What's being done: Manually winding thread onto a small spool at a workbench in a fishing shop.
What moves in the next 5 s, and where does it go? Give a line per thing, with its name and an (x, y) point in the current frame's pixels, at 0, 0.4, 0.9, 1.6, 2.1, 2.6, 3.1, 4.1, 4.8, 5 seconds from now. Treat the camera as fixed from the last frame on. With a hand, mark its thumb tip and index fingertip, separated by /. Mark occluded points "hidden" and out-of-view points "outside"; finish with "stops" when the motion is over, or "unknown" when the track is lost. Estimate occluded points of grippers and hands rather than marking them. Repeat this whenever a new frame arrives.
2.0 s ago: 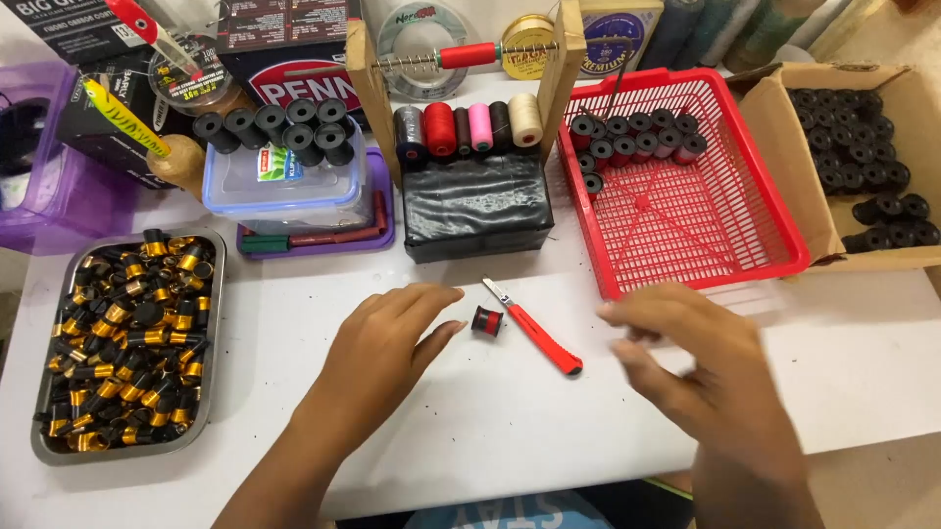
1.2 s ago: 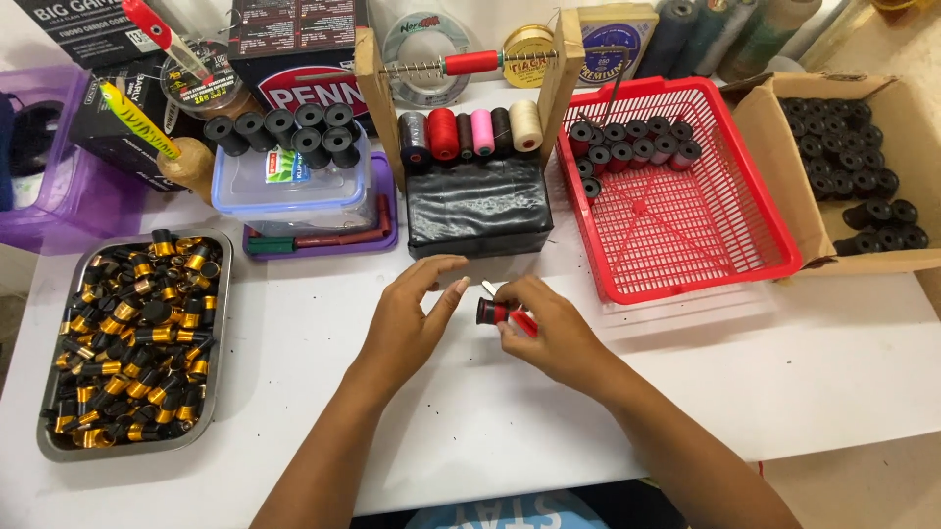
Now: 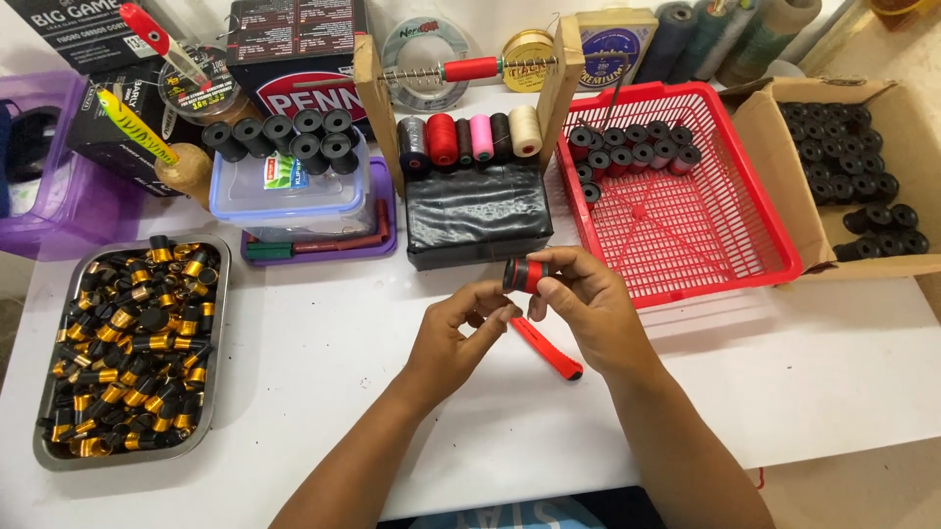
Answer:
small black spool with red thread bands: (525, 276) (523, 272) (518, 290) (507, 294) (516, 284) (520, 281) (567, 253) (502, 372) (545, 260) (551, 259)
left hand: (510, 313)/(515, 288) (500, 315)/(507, 308) (491, 308)/(499, 300) (471, 312)/(475, 307) (483, 316)/(485, 313) (487, 315)/(490, 300) (485, 329)/(486, 308) (428, 283)/(426, 260) (462, 325)/(468, 324) (468, 323)/(473, 320)
right hand: (539, 282)/(528, 254) (544, 272)/(529, 255) (541, 286)/(523, 270) (514, 316)/(513, 283) (524, 308)/(528, 275) (528, 303)/(535, 270) (580, 271)/(589, 242) (516, 384)/(503, 359) (550, 284)/(561, 254) (556, 282)/(570, 252)

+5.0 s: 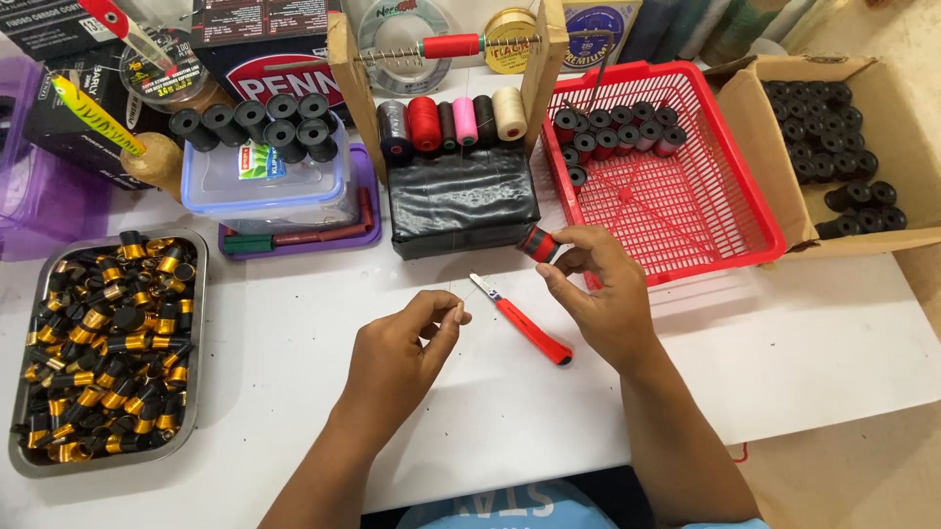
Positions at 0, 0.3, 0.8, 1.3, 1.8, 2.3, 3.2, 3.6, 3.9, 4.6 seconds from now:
small black spool with red thread bands: (538, 245) (539, 250) (520, 276) (499, 361) (492, 325) (510, 272) (522, 261) (517, 265) (523, 256) (535, 246)
left hand: (456, 313)/(460, 310) (458, 309)/(462, 303) (462, 309)/(466, 299) (449, 295)/(449, 271) (432, 292)/(428, 274) (446, 309)/(448, 310) (460, 306)/(462, 303) (472, 308)/(474, 295) (474, 305)/(475, 286) (475, 309)/(476, 286)
right hand: (544, 269)/(557, 238) (549, 275)/(559, 242) (537, 293)/(535, 264) (520, 371)/(506, 337) (505, 343)/(495, 313) (517, 299)/(519, 264) (526, 284)/(537, 254) (526, 285)/(531, 254) (535, 273)/(535, 246) (544, 263)/(549, 233)

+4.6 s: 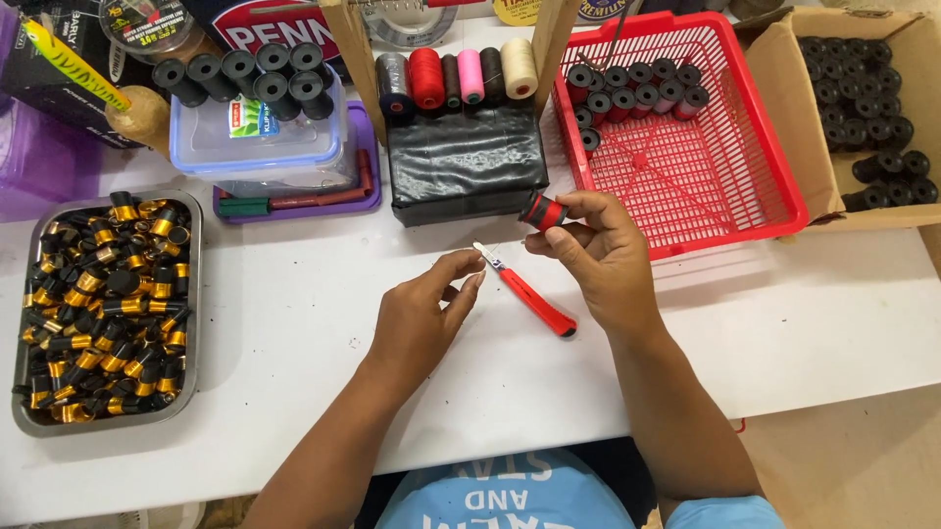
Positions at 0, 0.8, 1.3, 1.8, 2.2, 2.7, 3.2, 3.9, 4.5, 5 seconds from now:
small black spool with red thread bands: (543, 213) (538, 221) (534, 251) (490, 332) (500, 261) (526, 228) (532, 229) (518, 247) (505, 336) (503, 257)
left hand: (478, 279)/(480, 255) (474, 280)/(477, 250) (465, 276)/(472, 239) (427, 249)/(423, 222) (432, 268)/(435, 263) (456, 279)/(458, 278) (467, 278)/(469, 273) (469, 280)/(473, 270) (449, 271)/(452, 239) (448, 276)/(452, 272)
right hand: (552, 231)/(559, 199) (553, 238)/(555, 206) (549, 268)/(547, 230) (507, 346)/(493, 318) (507, 287)/(505, 252) (531, 254)/(542, 220) (540, 255)/(553, 220) (538, 266)/(536, 234) (528, 346)/(514, 306) (508, 284)/(510, 247)

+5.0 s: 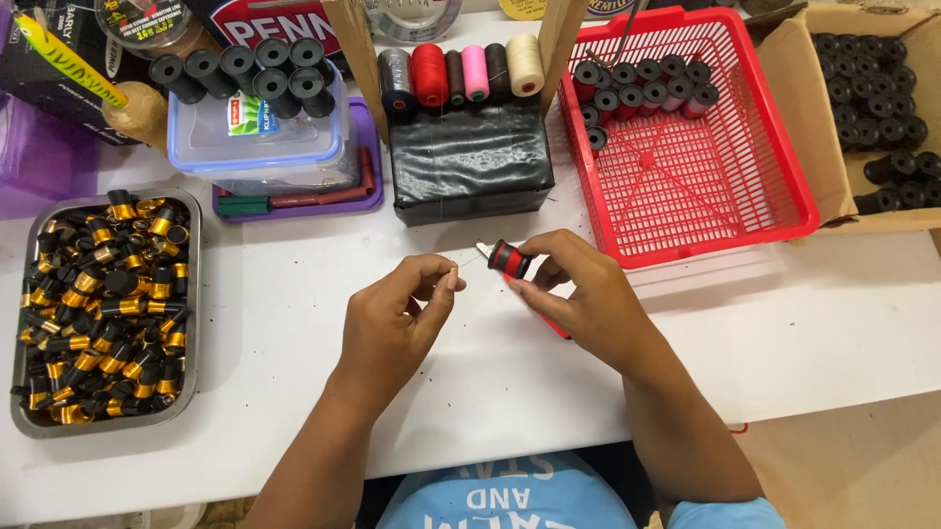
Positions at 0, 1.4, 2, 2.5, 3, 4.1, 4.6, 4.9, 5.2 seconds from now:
small black spool with red thread bands: (509, 260) (532, 234) (529, 236) (521, 250) (519, 259) (519, 248) (515, 251) (522, 240) (525, 236)
left hand: (453, 279)/(458, 275) (459, 279)/(463, 278) (472, 284)/(477, 279) (480, 289)/(484, 281) (481, 289)/(487, 275) (462, 290)/(467, 284) (447, 275)/(455, 272) stops
right hand: (514, 288)/(516, 250) (540, 258)/(547, 226) (534, 264)/(548, 228) (535, 274)/(539, 238) (539, 274)/(535, 241) (528, 274)/(533, 241) (523, 272)/(519, 245) (529, 265)/(530, 238) (535, 257)/(532, 229)

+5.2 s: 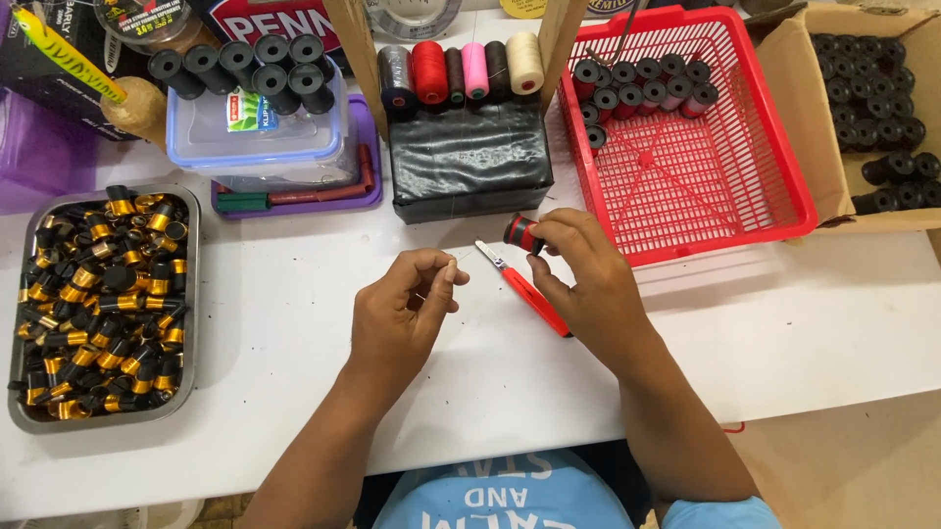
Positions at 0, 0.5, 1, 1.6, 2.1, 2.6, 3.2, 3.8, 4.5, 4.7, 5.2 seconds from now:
small black spool with red thread bands: (523, 235) (520, 232) (526, 234) (511, 261) (476, 277) (456, 269) (457, 270) (456, 270) (465, 273) stops
red-handled craft knife: (525, 291) (525, 291) (525, 291) (525, 291) (525, 291) (517, 283) (563, 256) (569, 268) (565, 220) (558, 210) (558, 210)
left hand: (450, 272)/(455, 269) (444, 266)/(447, 264) (461, 277)/(466, 271) (481, 291)/(473, 264) (475, 296)/(470, 249) (457, 289)/(445, 241) (460, 293)/(445, 243) (458, 293)/(444, 243) (468, 297)/(456, 245) (473, 300)/(461, 247) (468, 290)/(461, 246)
right hand: (533, 255)/(531, 228) (529, 252)/(523, 230) (531, 261)/(544, 227) (534, 265)/(525, 243) (507, 285)/(506, 264) (520, 283)/(523, 272) (549, 286)/(553, 273) (565, 332)/(567, 309) (583, 293)/(562, 267) (540, 298)/(530, 269) (471, 298)/(465, 255)

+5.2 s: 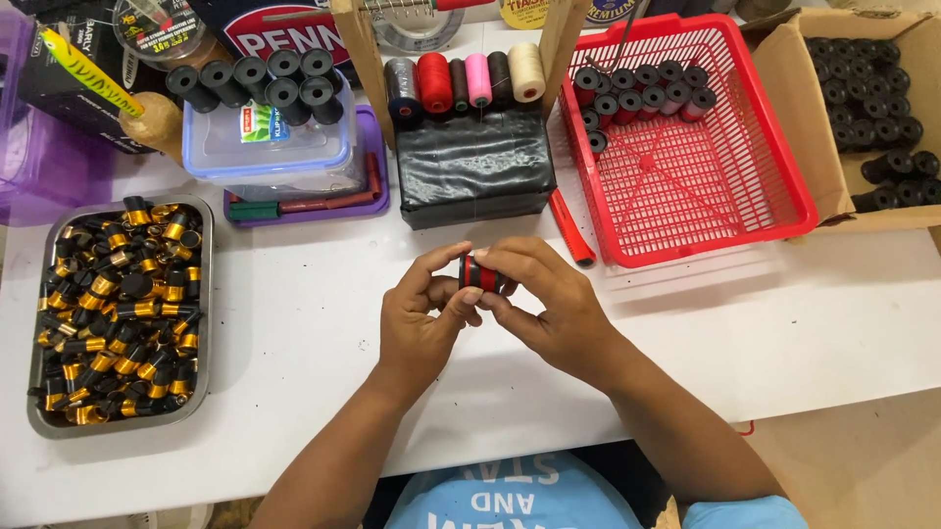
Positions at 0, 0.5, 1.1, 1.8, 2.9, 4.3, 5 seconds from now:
small black spool with red thread bands: (479, 275) (515, 254) (526, 247) (510, 261) (540, 236) (514, 257) (535, 236)
left hand: (477, 291)/(470, 248) (490, 285)/(491, 277) (487, 285)/(492, 262) (459, 275)/(464, 275) (488, 289)/(491, 275) (460, 276)/(465, 275) (480, 286)/(487, 285)
right hand: (480, 297)/(475, 256) (512, 272)/(516, 232) (540, 254)/(529, 229) (512, 286)/(508, 246) (547, 255)/(549, 223) (518, 280)/(521, 241) (537, 258)/(550, 219)

